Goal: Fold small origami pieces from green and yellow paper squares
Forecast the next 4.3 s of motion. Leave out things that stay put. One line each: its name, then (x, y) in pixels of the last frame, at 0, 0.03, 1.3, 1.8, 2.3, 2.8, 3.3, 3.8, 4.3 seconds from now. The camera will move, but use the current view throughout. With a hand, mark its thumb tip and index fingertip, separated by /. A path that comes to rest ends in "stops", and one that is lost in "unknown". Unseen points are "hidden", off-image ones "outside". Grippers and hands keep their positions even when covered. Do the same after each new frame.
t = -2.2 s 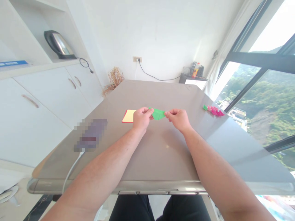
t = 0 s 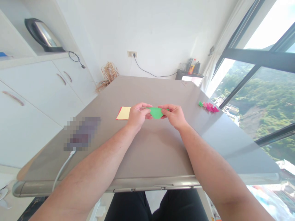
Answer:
left hand: (151, 110)/(151, 107) (151, 110)/(151, 107) (152, 111)/(152, 109) (153, 108)/(148, 106) (155, 110)/(153, 107) (156, 110)/(153, 109) (157, 112)/(155, 110) (157, 112)/(155, 111) (156, 110)/(153, 109)
right hand: (161, 110)/(158, 108) (161, 111)/(158, 107) (164, 112)/(160, 109) (162, 114)/(158, 113) (158, 110)/(158, 112) (157, 112)/(157, 112) stops

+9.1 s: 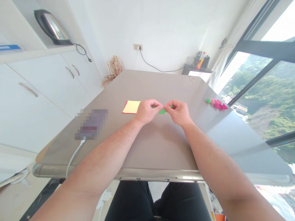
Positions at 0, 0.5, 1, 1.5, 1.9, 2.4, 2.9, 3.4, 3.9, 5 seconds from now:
green origami paper: (162, 110) (162, 107) (161, 105) (160, 108) (161, 104) (159, 102) (161, 104) stops
left hand: (163, 106)/(162, 108) (157, 103)/(155, 105) (154, 101)/(153, 103) (159, 106)/(157, 107) (162, 100)/(160, 102) (164, 104)/(162, 97) (164, 105)/(163, 97) (164, 106)/(163, 98) stops

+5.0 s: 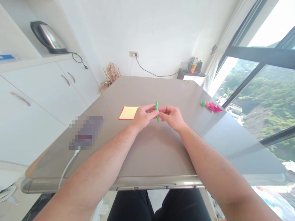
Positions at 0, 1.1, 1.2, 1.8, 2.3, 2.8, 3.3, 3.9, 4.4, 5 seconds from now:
left hand: (160, 111)/(160, 105) (157, 113)/(158, 108) (157, 113)/(158, 108) (157, 112)/(156, 106) (157, 113)/(156, 110) (157, 111)/(154, 106) (158, 112)/(155, 110) (157, 111)/(156, 109) (159, 110)/(160, 110) (160, 111)/(163, 110)

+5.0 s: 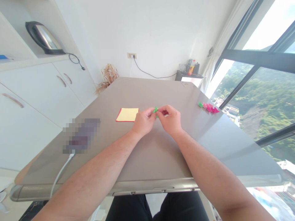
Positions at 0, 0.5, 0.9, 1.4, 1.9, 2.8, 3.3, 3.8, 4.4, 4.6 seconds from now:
left hand: (158, 113)/(160, 112) (156, 114)/(156, 119) (156, 114)/(156, 118) (157, 111)/(159, 112) (158, 113)/(160, 114) (157, 113)/(158, 108) (158, 114)/(157, 106) (157, 115)/(158, 107) (150, 105)/(149, 101) (152, 106)/(150, 105)
right hand: (159, 113)/(158, 114) (157, 114)/(159, 113) (157, 115)/(159, 116) (157, 117)/(158, 117) (155, 121)/(156, 123) (156, 113)/(157, 117) (155, 114)/(154, 113) (153, 117)/(154, 117) (156, 115)/(157, 110) (155, 117)/(155, 117)

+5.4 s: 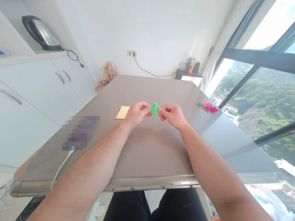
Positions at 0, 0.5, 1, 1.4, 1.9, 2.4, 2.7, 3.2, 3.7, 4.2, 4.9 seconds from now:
left hand: (153, 107)/(151, 110) (155, 108)/(153, 111) (156, 109)/(153, 112) (158, 111)/(157, 113) (157, 109)/(157, 113) (156, 109)/(156, 114) (156, 110)/(154, 115) (157, 113)/(155, 116) (159, 112)/(156, 113) (158, 111)/(153, 107) (155, 110)/(155, 103)
right hand: (158, 110)/(160, 115) (157, 113)/(161, 118) (156, 112)/(158, 112) (158, 112)/(157, 111) (157, 112)/(156, 111) (159, 112)/(156, 112) (159, 112)/(156, 113) (158, 111)/(157, 112) (158, 111)/(158, 113) (159, 109)/(160, 111) (159, 108)/(158, 106)

